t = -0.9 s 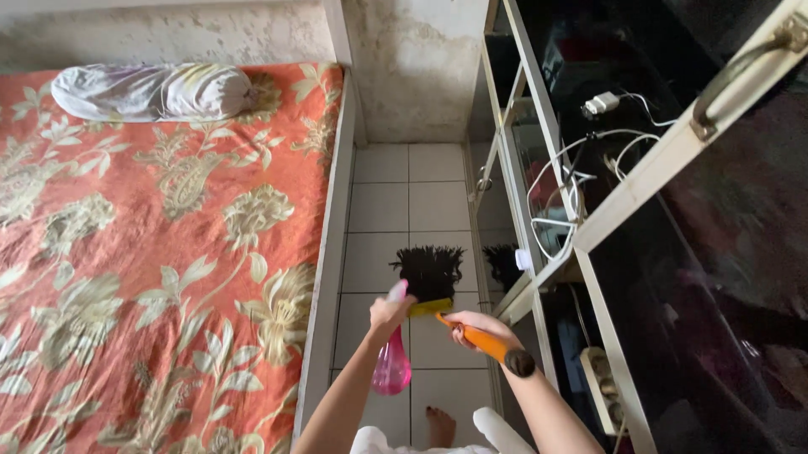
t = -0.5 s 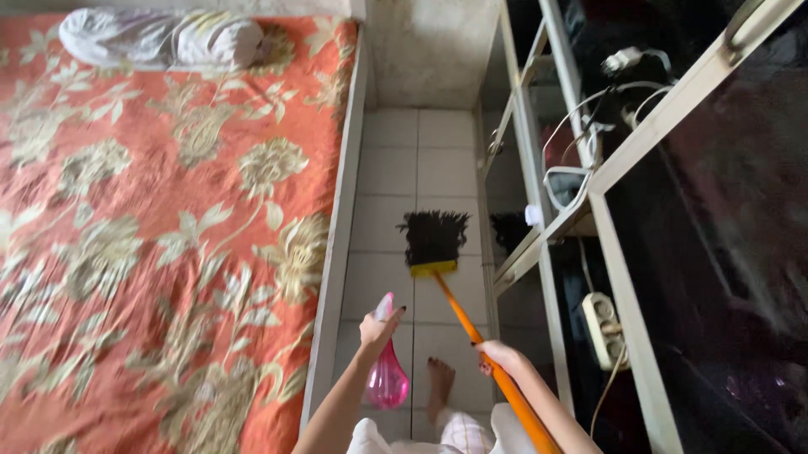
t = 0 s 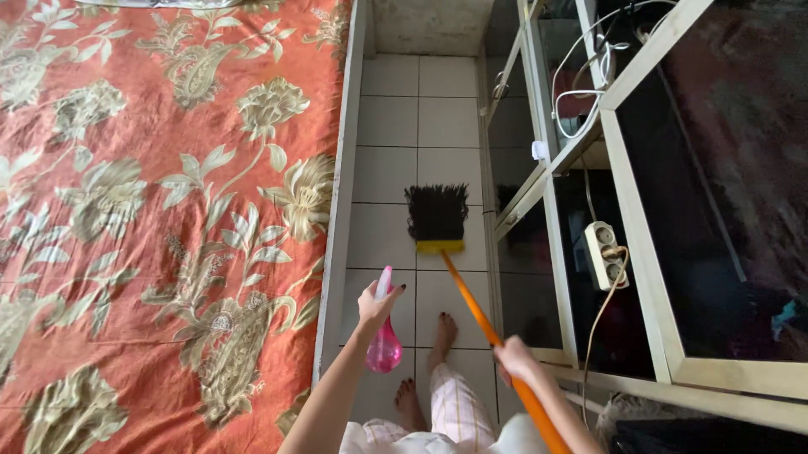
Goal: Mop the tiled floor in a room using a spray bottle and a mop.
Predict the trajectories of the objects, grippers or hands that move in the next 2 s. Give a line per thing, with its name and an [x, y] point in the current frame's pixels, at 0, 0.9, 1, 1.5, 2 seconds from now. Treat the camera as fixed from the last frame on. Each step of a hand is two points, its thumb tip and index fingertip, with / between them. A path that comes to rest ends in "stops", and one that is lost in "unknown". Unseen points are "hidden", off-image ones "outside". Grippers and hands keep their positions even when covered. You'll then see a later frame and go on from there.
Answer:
pink spray bottle: [384, 333] [404, 303] [407, 313] [392, 332] [395, 355]
mop with orange handle and black head: [457, 277] [479, 242] [481, 235] [467, 248] [436, 314]
left hand: [402, 288]/[393, 291] [426, 270]/[419, 261] [427, 277]/[418, 269] [408, 293]/[400, 288] [412, 318]/[402, 304]
right hand: [494, 347]/[500, 362] [502, 285]/[508, 301] [501, 266]/[505, 277] [500, 299]/[506, 309] [503, 413]/[496, 402]

